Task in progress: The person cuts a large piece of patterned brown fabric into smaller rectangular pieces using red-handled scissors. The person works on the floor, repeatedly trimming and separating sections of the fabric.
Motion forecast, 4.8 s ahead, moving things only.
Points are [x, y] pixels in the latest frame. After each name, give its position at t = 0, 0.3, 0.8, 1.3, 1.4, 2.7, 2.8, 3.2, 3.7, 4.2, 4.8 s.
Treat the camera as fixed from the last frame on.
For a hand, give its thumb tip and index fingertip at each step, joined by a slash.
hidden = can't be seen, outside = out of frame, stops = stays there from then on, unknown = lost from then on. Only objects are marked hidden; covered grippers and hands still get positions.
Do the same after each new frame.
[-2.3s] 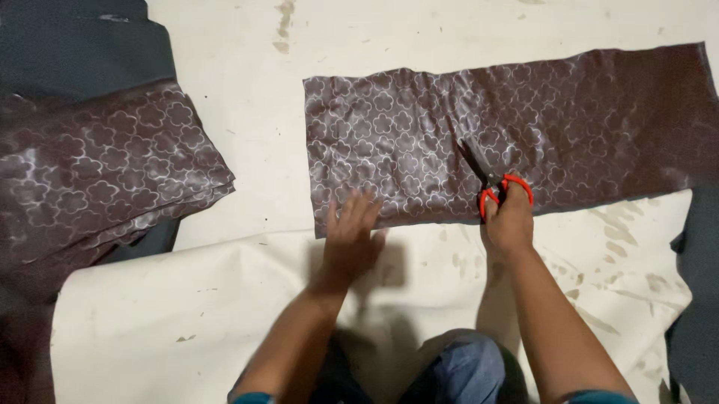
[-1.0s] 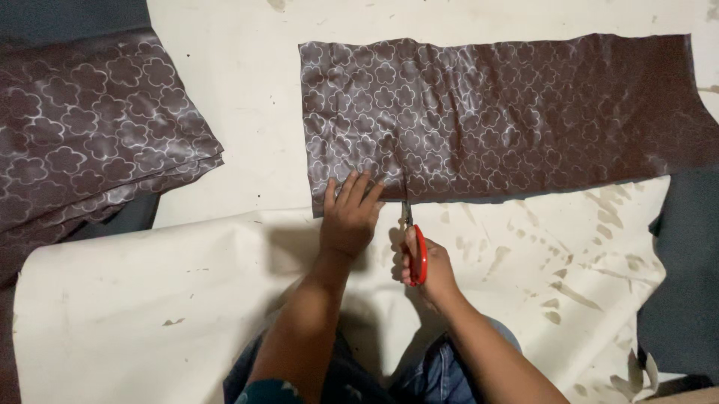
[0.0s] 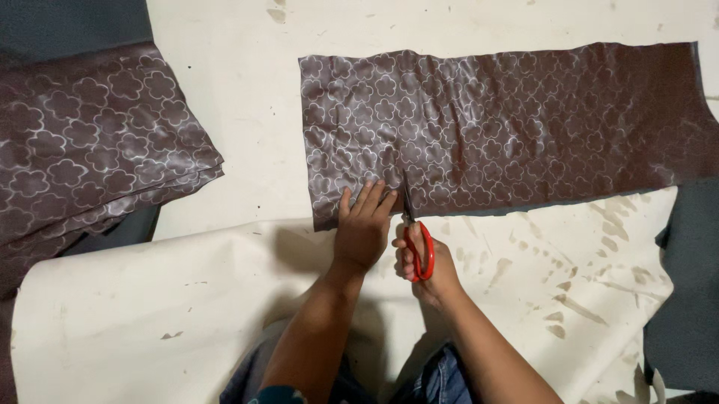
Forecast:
red-handled scissors: [413, 227] [415, 218] [414, 209] [415, 197] [413, 198] [411, 161] [412, 162] [409, 152] [401, 145] [406, 137] [409, 121]
right hand: [416, 221]/[403, 245] [417, 214]/[404, 235] [418, 205]/[405, 228] [412, 195]/[404, 217] [410, 196]/[403, 217] [408, 160]/[402, 183] [409, 160]/[403, 183] [406, 151]/[400, 174] [399, 140]/[388, 166] [402, 133]/[395, 160] [403, 117]/[402, 141]

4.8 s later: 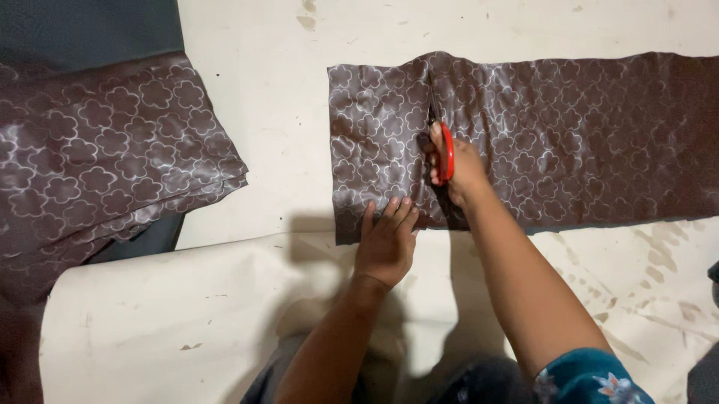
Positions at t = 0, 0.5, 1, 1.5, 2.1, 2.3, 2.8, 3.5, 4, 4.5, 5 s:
red-handled scissors: [439, 128] [438, 123] [442, 103] [495, 182] [481, 178] [479, 178] [488, 180] [459, 170] [473, 168] [422, 266] [420, 232]
large brown floral fabric strip: [543, 145] [543, 145] [543, 145] [543, 145] [543, 145] [543, 145] [587, 142] [495, 122] [482, 110] stops
small brown floral fabric piece: hidden hidden hidden [378, 148] [230, 108] [115, 149] stops
left hand: [416, 234]/[413, 211] [414, 235]/[412, 211] [414, 237]/[412, 212] [410, 229]/[412, 209] [141, 138]/[161, 116] outside [410, 192]/[397, 183] [326, 180]/[308, 164] [391, 208]/[386, 181] [393, 200]/[390, 191] [388, 202]/[390, 195]
right hand: [434, 124]/[430, 149] [432, 117]/[427, 142] [433, 97]/[430, 126] [482, 192]/[503, 180] [473, 196]/[494, 181] [469, 194]/[491, 181] [478, 191]/[502, 173] [454, 182]/[470, 164] [460, 177]/[468, 169] [430, 257]/[406, 279] [420, 232]/[407, 250]

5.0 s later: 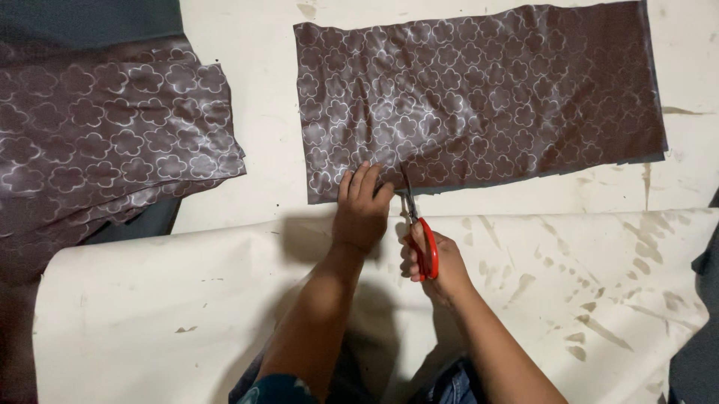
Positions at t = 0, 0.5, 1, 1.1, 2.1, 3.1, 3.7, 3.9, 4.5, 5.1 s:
red-handled scissors: [417, 224] [423, 228] [420, 208] [422, 211] [412, 192] [407, 171] [412, 152] [411, 153] [402, 144] [405, 128]
left hand: [385, 194]/[388, 187] [388, 196]/[386, 180] [388, 197]/[395, 174] [389, 196]/[396, 175] [389, 202]/[395, 176] [386, 202]/[391, 180] [388, 203]/[392, 180] [389, 204]/[392, 181] [381, 202]/[377, 189] [382, 204]/[378, 191]
right hand: [417, 223]/[404, 242] [422, 227]/[415, 248] [421, 205]/[407, 226] [422, 208]/[408, 227] [409, 190]/[397, 212] [404, 169]/[397, 185] [416, 148]/[408, 169] [417, 148]/[407, 170] [405, 136]/[394, 160] [409, 121]/[397, 144]

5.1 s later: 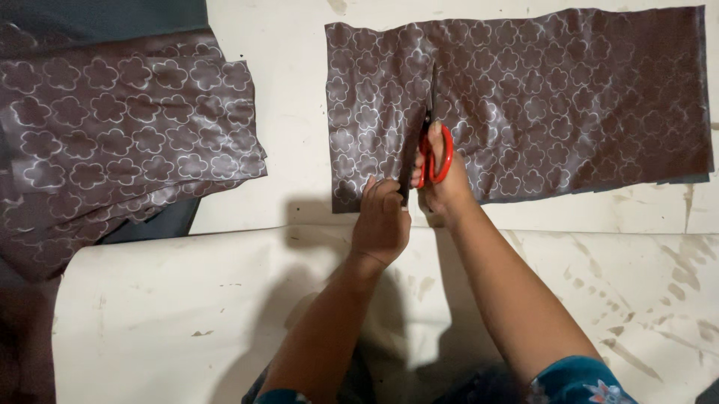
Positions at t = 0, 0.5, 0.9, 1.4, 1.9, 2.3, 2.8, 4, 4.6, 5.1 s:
red-handled scissors: [433, 130] [435, 132] [434, 110] [442, 97] [450, 99] [445, 97] [442, 75] [494, 158] [499, 164] [500, 165]
small brown floral fabric piece: hidden hidden hidden hidden hidden hidden [373, 116] [272, 59] [192, 111] [192, 111]
left hand: [403, 207]/[401, 195] [403, 208]/[401, 196] [403, 211]/[400, 196] [402, 214]/[400, 196] [402, 214]/[399, 199] [402, 216]/[399, 199] [403, 216]/[399, 203] [208, 135]/[220, 128] [422, 292]/[417, 278] [486, 328]/[479, 300]
right hand: [437, 123]/[422, 146] [442, 124]/[425, 149] [439, 99]/[423, 123] [454, 84]/[428, 118] [466, 80]/[437, 118] [452, 84]/[437, 118] [439, 61]/[430, 99] [481, 174]/[504, 159] [487, 177]/[508, 161] [487, 180]/[512, 163]

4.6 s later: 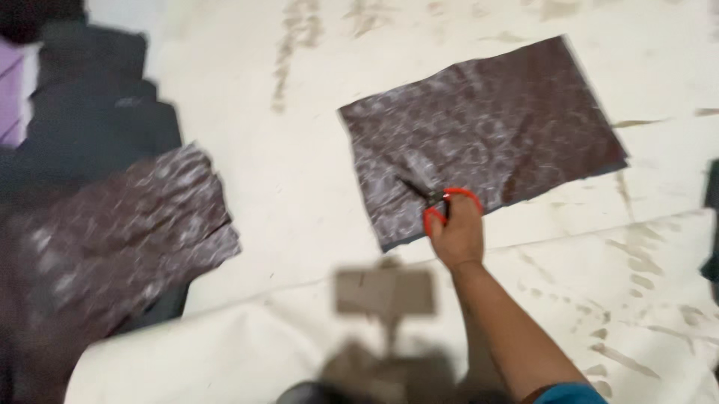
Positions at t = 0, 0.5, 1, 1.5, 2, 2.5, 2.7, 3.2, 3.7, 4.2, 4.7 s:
red-handled scissors: [440, 200] [440, 201] [438, 201] [453, 204] [454, 209] [446, 254] [420, 293] [408, 260] [408, 259] [410, 261] [414, 267]
large brown floral fabric strip: [483, 137] [483, 137] [483, 137] [476, 144] [447, 150] [447, 149] [445, 148] [443, 150] [442, 151] [439, 151] [436, 162]
left hand: [370, 327]/[364, 315] [451, 352]/[440, 326] [446, 329]/[430, 298] [386, 230]/[374, 232] [342, 220]/[343, 226] [360, 215]/[363, 225] [357, 213]/[360, 227] [357, 214]/[360, 227] [356, 216]/[362, 227] [359, 218]/[361, 234] [396, 246]/[386, 221]
right hand: [434, 213]/[447, 196] [433, 216]/[450, 197] [434, 219]/[449, 200] [447, 220]/[464, 198] [444, 222]/[463, 201] [441, 252]/[428, 259] [428, 286]/[403, 302] [411, 259]/[397, 271] [412, 254]/[397, 272] [410, 259]/[400, 272] [420, 274]/[407, 280]

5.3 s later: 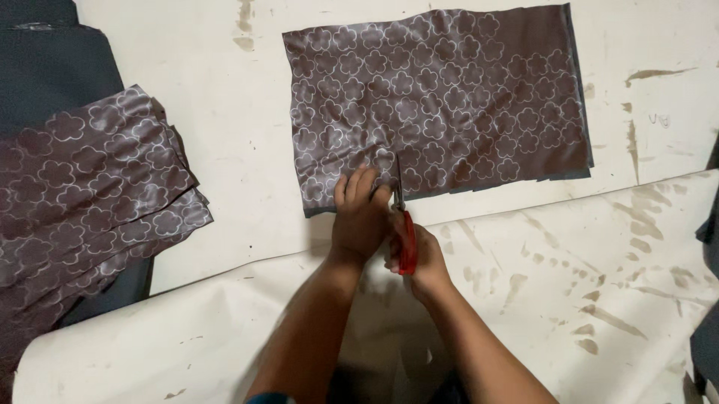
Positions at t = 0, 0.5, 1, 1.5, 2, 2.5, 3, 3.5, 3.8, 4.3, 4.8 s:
red-handled scissors: [403, 218] [405, 218] [408, 206] [411, 197] [410, 183] [413, 168] [416, 150] [414, 132] [412, 130] [409, 113] [406, 97]
left hand: [391, 208]/[387, 184] [383, 204]/[380, 171] [399, 202]/[386, 169] stops
right hand: [399, 223]/[391, 233] [400, 222]/[392, 236] [407, 204]/[400, 221] [408, 193]/[399, 211] [405, 181]/[403, 200] [407, 165]/[405, 185] [410, 147]/[409, 170] [413, 124]/[408, 150] [406, 127]/[407, 150] [403, 109]/[403, 134] [401, 91]/[402, 116]

